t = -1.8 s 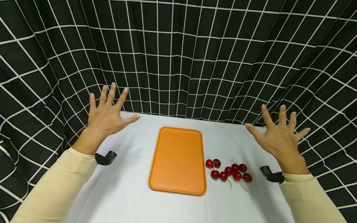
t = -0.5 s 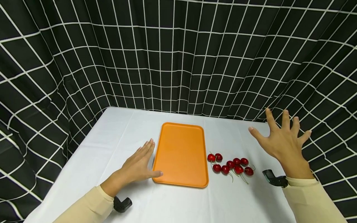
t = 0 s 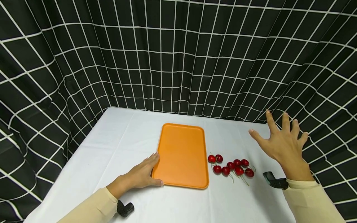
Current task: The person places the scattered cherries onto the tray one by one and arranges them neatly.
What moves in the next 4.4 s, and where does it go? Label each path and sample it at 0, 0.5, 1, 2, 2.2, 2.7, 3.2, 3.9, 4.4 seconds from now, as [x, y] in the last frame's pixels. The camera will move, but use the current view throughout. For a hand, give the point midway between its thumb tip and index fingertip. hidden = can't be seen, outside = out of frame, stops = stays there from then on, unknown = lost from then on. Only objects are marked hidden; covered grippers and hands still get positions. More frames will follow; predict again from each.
red cherry: [249, 173] [249, 173] [249, 173] [249, 173] [251, 172] [250, 170] [249, 149] [204, 120] [179, 120]
right hand: [265, 121] [268, 124] [271, 141] [258, 172] [258, 173] [257, 173] [256, 153] [211, 125] [187, 123]

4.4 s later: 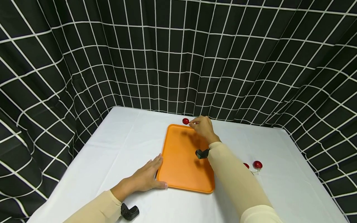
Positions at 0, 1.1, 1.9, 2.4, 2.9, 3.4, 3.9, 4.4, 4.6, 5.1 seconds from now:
red cherry: [186, 121] [173, 127] stops
right hand: [193, 124] [181, 128] [187, 125] [213, 115] [250, 129] [270, 157] [264, 170] [265, 171] [266, 170] [264, 167]

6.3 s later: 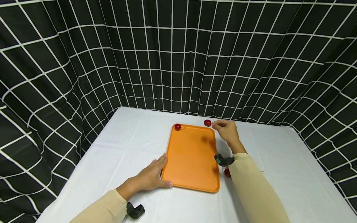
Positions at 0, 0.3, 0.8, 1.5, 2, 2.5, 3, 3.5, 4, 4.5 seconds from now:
red cherry: [208, 123] [194, 122] [179, 127] [177, 132] stops
right hand: [216, 124] [202, 123] [188, 129] [185, 133] [184, 132] [189, 131] [211, 119] [263, 130] [265, 160] [261, 169]

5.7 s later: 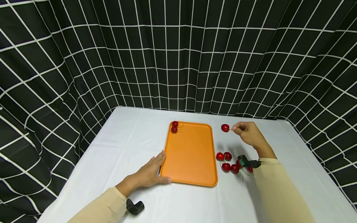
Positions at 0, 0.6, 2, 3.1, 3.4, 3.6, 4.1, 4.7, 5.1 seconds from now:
red cherry: [225, 128] [194, 119] [174, 135] stops
right hand: [236, 129] [205, 120] [183, 135] [213, 125] [229, 128] [241, 133] [262, 155] [261, 172] [261, 174]

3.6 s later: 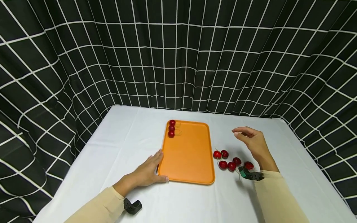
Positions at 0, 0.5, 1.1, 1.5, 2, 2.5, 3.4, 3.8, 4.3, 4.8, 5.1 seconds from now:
red cherry: [249, 165] [249, 165] [249, 165] [249, 165] [252, 161] [246, 138] [204, 119] [188, 123] [177, 130] [172, 138] [171, 139]
right hand: [238, 132] [258, 152] [257, 170] [257, 172] [260, 166] [255, 142] [214, 122] [198, 126] [186, 132] [180, 139] [179, 140]

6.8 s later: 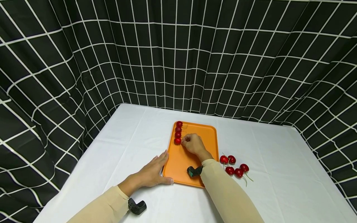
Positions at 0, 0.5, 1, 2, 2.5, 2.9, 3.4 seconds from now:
right hand: [185, 143] [187, 142] [205, 133] [262, 160] [256, 171] [252, 176] [252, 176]

